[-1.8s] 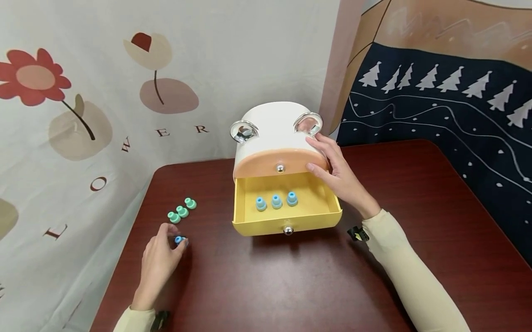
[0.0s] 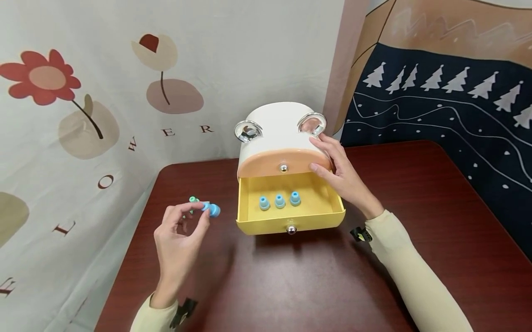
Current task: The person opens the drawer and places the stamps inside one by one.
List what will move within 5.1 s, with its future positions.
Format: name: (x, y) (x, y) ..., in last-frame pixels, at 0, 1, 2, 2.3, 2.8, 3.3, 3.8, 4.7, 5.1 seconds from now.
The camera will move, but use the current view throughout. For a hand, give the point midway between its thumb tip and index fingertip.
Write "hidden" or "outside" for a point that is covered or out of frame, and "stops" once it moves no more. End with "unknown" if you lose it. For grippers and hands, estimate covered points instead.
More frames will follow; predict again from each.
blue stamp: (213, 210) (266, 206) (273, 210) (273, 209) (272, 210) (272, 210) (272, 210) (271, 190) hidden
yellow drawer: (290, 209) (290, 209) (290, 209) (290, 209) (290, 209) (290, 209) (290, 209) (288, 195) (286, 187)
left hand: (198, 210) (257, 205) (265, 210) (265, 210) (251, 206) (264, 237) (282, 235) (284, 208) (281, 193)

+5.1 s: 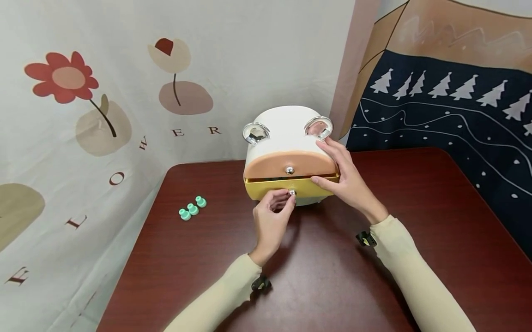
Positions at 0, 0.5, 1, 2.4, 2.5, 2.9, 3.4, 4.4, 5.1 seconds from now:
pale green drawer: (306, 201) (306, 201) (306, 201) (290, 203) (291, 205) (292, 211) (293, 218) stops
left hand: (286, 194) (285, 190) (283, 191) (286, 213) (286, 217) (287, 229) (287, 243) (237, 250) (178, 216)

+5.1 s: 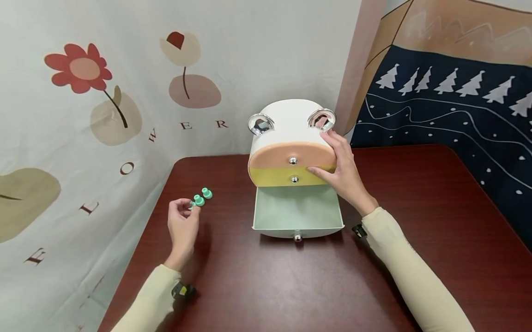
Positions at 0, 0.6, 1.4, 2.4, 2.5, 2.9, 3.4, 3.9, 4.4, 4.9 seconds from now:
green stamp: (191, 206) (191, 206) (194, 205) (201, 210) (205, 209) (230, 203) (262, 202) (280, 205) (289, 207) (291, 205)
left hand: (185, 206) (182, 201) (185, 202) (191, 207) (193, 207) (217, 201) (253, 199) (272, 203) (282, 205) (284, 206)

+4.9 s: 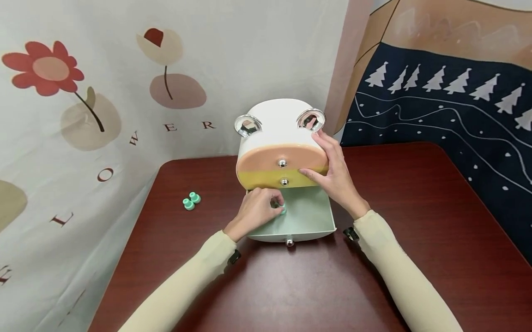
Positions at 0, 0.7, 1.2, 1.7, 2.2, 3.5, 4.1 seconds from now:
green stamp: (188, 204) (188, 204) (188, 204) (188, 204) (188, 202) (204, 205) (243, 204)
left hand: (275, 209) (255, 200) (219, 193) (190, 194) (175, 203) (192, 205) (234, 204)

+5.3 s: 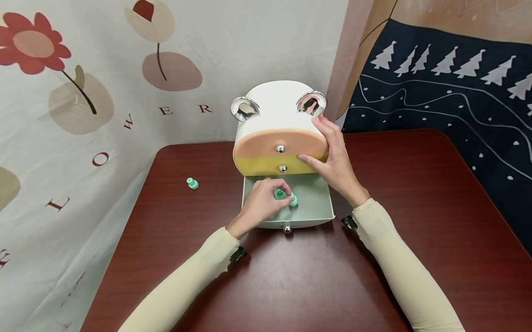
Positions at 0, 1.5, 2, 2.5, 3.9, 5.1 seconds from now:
green stamp: (192, 184) (192, 184) (191, 183) (195, 185) (243, 194) (282, 206)
left hand: (285, 198) (194, 174) (183, 182) (183, 182) (233, 193) (276, 208)

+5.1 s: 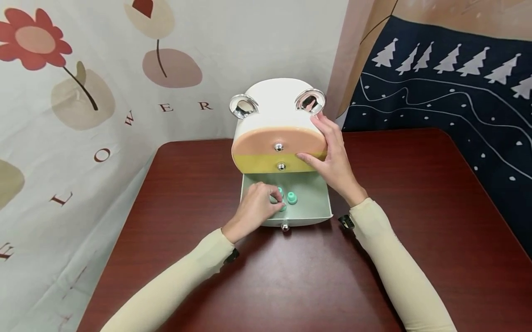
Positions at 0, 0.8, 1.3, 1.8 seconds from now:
pale green drawer: (285, 200) (285, 200) (285, 200) (283, 189)
green stamp: (279, 192) (279, 192) (279, 192) (278, 180)
green stamp: (292, 197) (292, 197) (292, 197) (290, 182)
green stamp: (281, 205) (281, 206) (281, 206) (280, 189)
left hand: (275, 206) (275, 233) (280, 229) (279, 209)

